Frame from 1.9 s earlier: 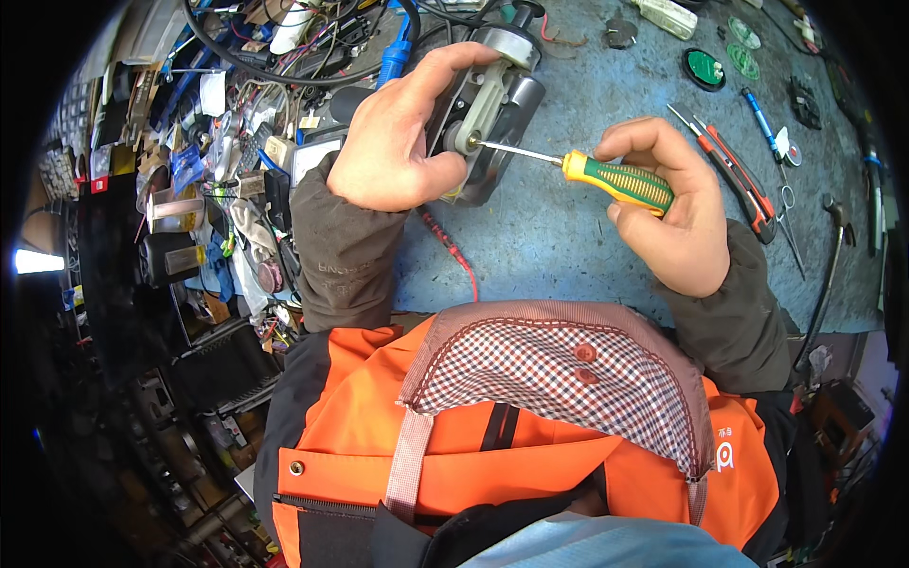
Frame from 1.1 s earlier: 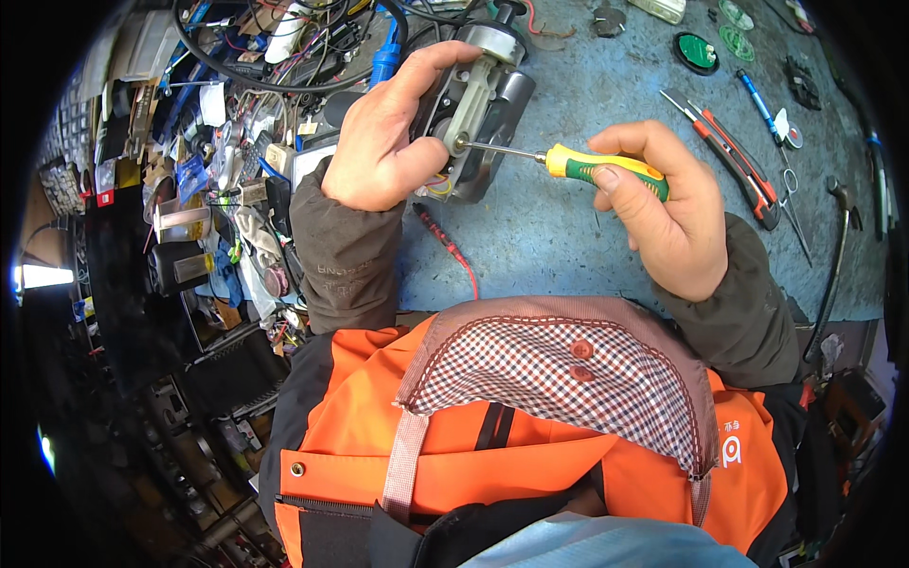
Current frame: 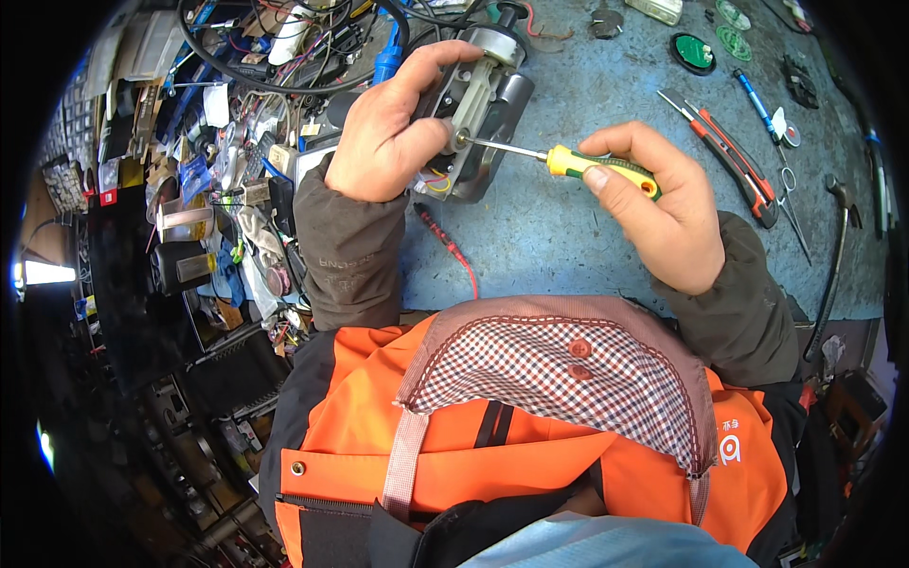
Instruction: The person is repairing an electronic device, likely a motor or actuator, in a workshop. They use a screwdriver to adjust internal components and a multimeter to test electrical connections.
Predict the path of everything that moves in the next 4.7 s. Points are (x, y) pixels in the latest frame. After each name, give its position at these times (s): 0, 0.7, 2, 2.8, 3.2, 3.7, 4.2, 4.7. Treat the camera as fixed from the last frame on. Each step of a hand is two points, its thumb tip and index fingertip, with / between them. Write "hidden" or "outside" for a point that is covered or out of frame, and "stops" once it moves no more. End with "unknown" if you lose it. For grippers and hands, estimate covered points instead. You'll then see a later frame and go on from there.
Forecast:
opened gray massage gun body: (466, 105) (465, 107) (224, 179) (229, 179) (400, 138) (417, 134) (437, 130) (415, 122)
yellow and green screwdriver: (570, 162) (596, 127) (575, 139) (580, 136) (567, 172) stops
left hand: (439, 128)/(469, 57) (435, 110)/(442, 51) (183, 214)/(188, 158) (197, 216)/(193, 143) (378, 162)/(342, 88) (410, 155)/(374, 76) (422, 156)/(390, 72) (384, 140)/(363, 56)
right hand: (587, 177)/(582, 160) (624, 154)/(615, 130) (520, 182)/(522, 166) (533, 179)/(538, 156) (538, 147)/(545, 104) (412, 97)/(381, 7) (442, 92)/(403, 34) (377, 75)/(360, 20)

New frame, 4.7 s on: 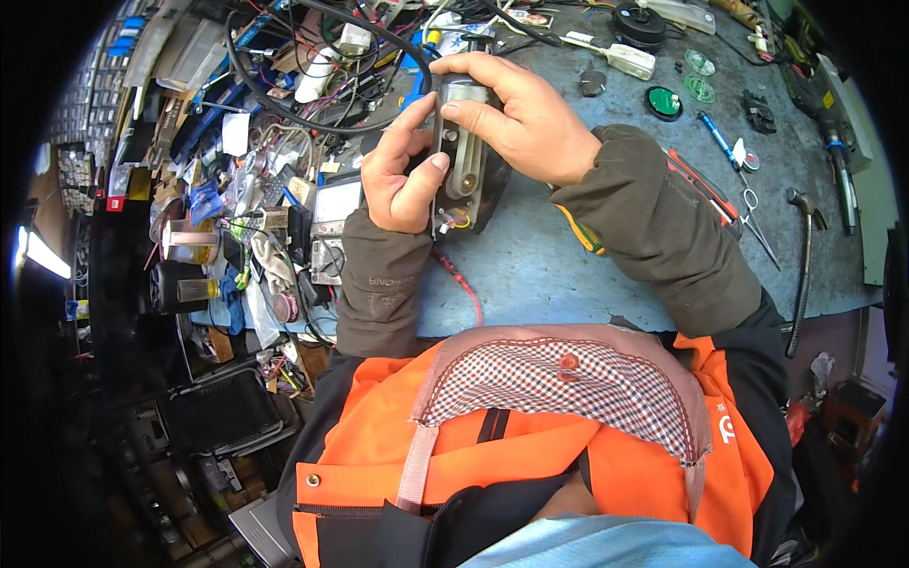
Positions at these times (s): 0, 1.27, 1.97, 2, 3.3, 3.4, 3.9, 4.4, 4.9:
opened gray massage gun body: (463, 149) (263, 76) (272, 83) (273, 84) (283, 81) (281, 81) (272, 85) (263, 91) (255, 98)
left hand: (436, 161)/(428, 97) (217, 98)/(243, 35) (201, 106)/(225, 38) (201, 106)/(224, 39) (203, 121)/(235, 54) (208, 120)/(237, 60) (244, 96)/(282, 59) (239, 101)/(269, 58) (231, 101)/(254, 59)
right hand: (447, 111)/(436, 71) (287, 105)/(278, 32) (300, 133)/(290, 32) (303, 130)/(293, 33) (313, 175)/(276, 129) (320, 189)/(282, 160) (350, 165)/(305, 158) (343, 179)/(303, 164) (344, 187)/(298, 168)

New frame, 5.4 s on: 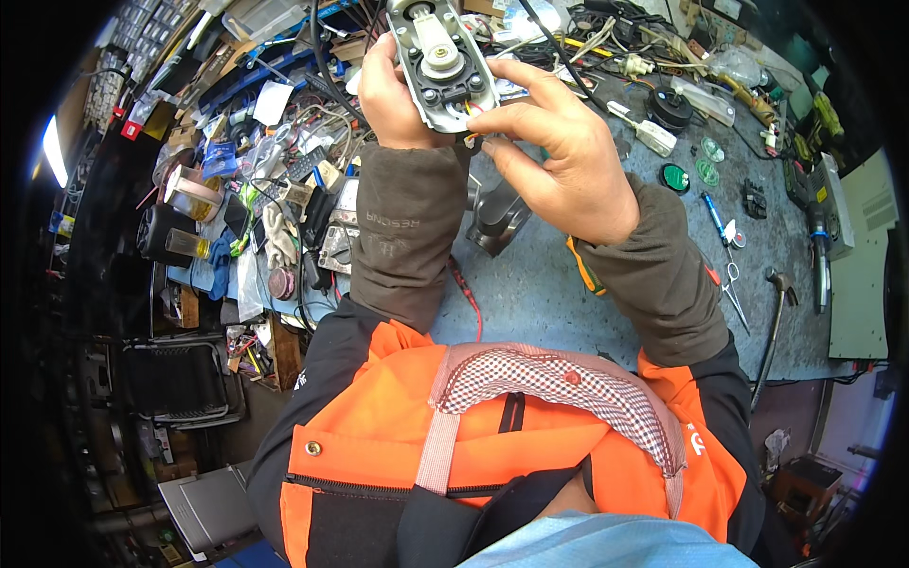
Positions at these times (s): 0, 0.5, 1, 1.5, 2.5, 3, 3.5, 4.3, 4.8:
opened gray massage gun body: (438, 47) (432, 49) (434, 49) (436, 50) (439, 53) (441, 57) (457, 54) (511, 54) (507, 54)
left hand: (381, 40)/(431, 21) (356, 45)/(400, 19) (367, 40)/(389, 15) (369, 39)/(381, 14) (363, 44)/(381, 14) (369, 45)/(384, 17) (389, 38)/(404, 10) (472, 42)/(438, 3) (477, 40)/(445, 7)
right hand: (497, 147)/(475, 120) (494, 148)/(473, 125) (491, 148)/(472, 124) (492, 149)/(478, 125) (491, 150)/(479, 125) (492, 152)/(480, 128) (485, 135)/(507, 109) (522, 109)/(528, 79) (528, 108)/(523, 69)

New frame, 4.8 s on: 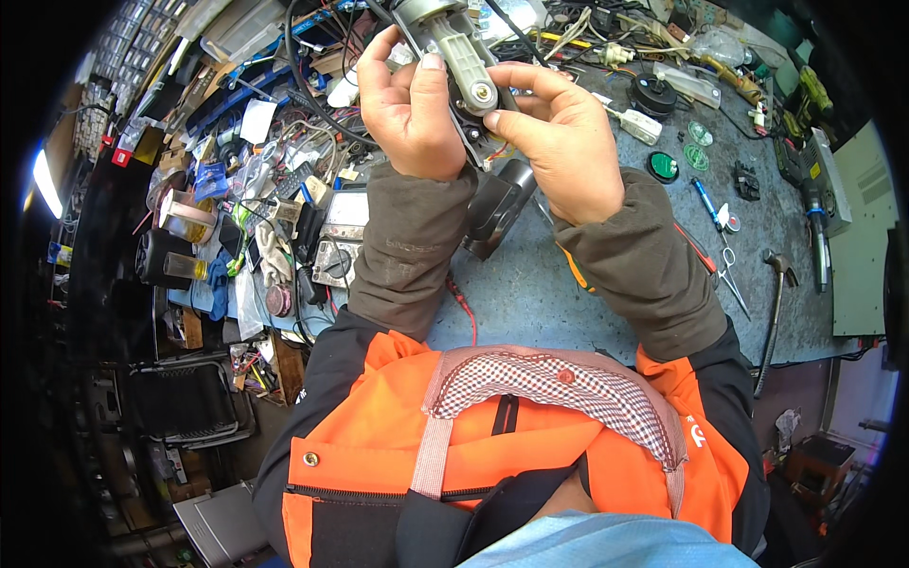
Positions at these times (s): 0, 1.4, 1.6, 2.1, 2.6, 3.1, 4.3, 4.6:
opened gray massage gun body: (460, 64) (481, 60) (524, 82) (645, 159) (688, 272) (671, 243) (675, 323) (673, 324)
yellow and green screwdriver: (570, 260) (570, 260) (570, 260) (591, 231) (710, 283) (704, 255) (661, 368) (660, 371)
left hand: (426, 54)/(394, 23) (441, 46)/(425, 16) (491, 53)/(482, 16) (639, 115)/(647, 93) (695, 273)/(696, 245) (650, 265)/(674, 248) (652, 340)/(672, 332) (651, 342)/(669, 333)
right hand: (487, 118)/(479, 77) (487, 117)/(496, 85) (632, 65)/(634, 53) (612, 271)/(610, 241) (722, 298)/(720, 291) (716, 269)/(715, 261) (679, 397)/(687, 382) (678, 398)/(687, 383)

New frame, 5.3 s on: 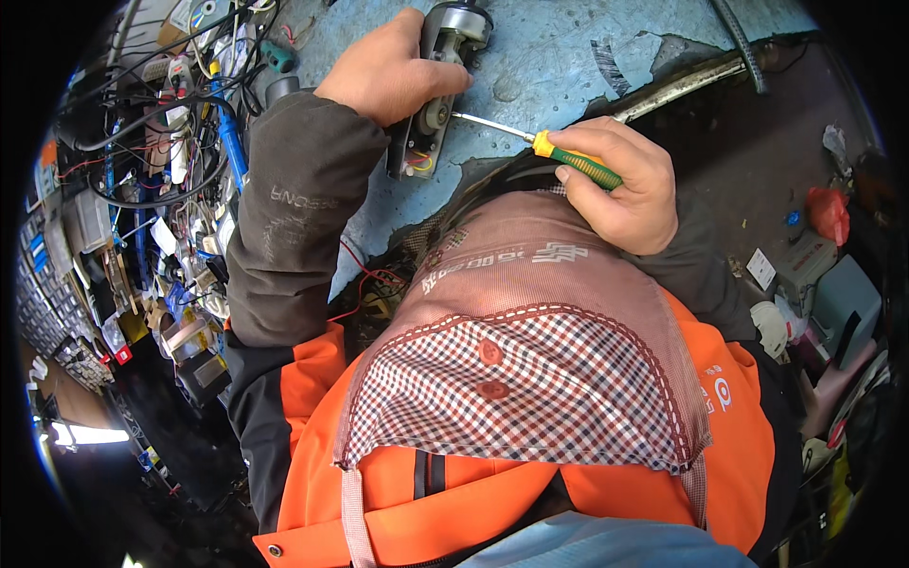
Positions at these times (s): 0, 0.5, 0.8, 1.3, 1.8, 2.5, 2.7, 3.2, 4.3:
opened gray massage gun body: (438, 88) (438, 95) (441, 102) (441, 99) (441, 92) (433, 90) (426, 98) (394, 114) (368, 151)
yellow and green screwdriver: (548, 146) (541, 164) (549, 178) (548, 169) (549, 153) (543, 150) (537, 160) (530, 190) (536, 204)
left hand: (463, 75)/(435, 48) (463, 84)/(430, 53) (463, 94)/(429, 55) (463, 89)/(427, 54) (463, 76)/(444, 27) (456, 42)/(453, 4) (445, 49)/(447, 6) (393, 78)/(363, 19) (391, 137)/(291, 87)
right hand: (568, 167)/(552, 136) (560, 186)/(538, 154) (571, 186)/(543, 160) (558, 191)/(546, 156) (571, 173)/(554, 139) (558, 180)/(536, 136) (559, 179)/(544, 141) (552, 202)/(528, 168) (558, 238)/(553, 200)

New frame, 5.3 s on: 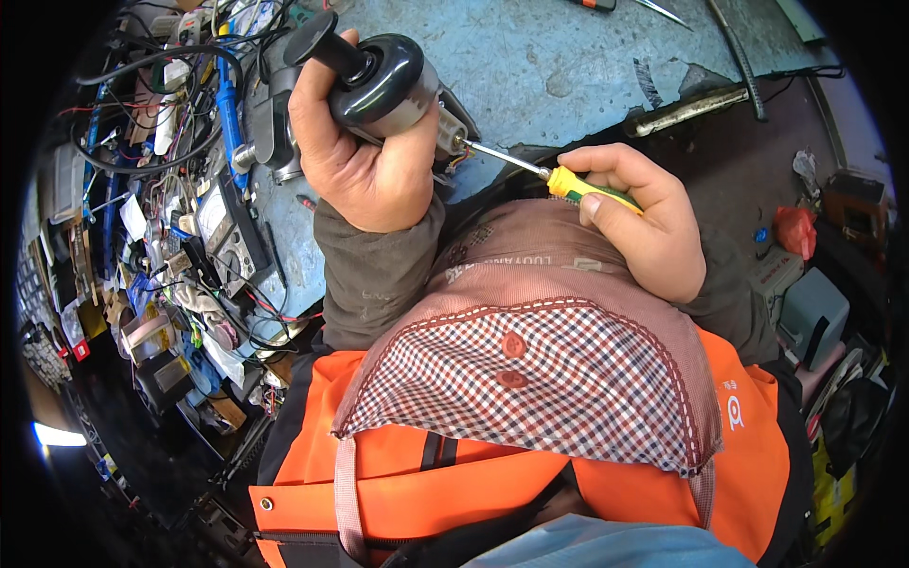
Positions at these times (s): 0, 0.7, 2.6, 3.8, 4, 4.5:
opened gray massage gun body: (408, 108) (421, 88) (164, 100) (139, 130) (136, 119) (165, 48)
yellow and green screwdriver: (568, 185) (574, 174) (520, 23) (525, 17) (525, 16) (516, 18)
left hand: (429, 91)/(327, 41) (465, 86)/(350, 27) (109, 85)/(133, 59) (95, 100)/(135, 56) (98, 96)/(126, 52) (130, 29)/(148, 19)
right hand: (586, 196)/(560, 158) (602, 187)/(561, 162) (550, 59)/(529, 12) stops

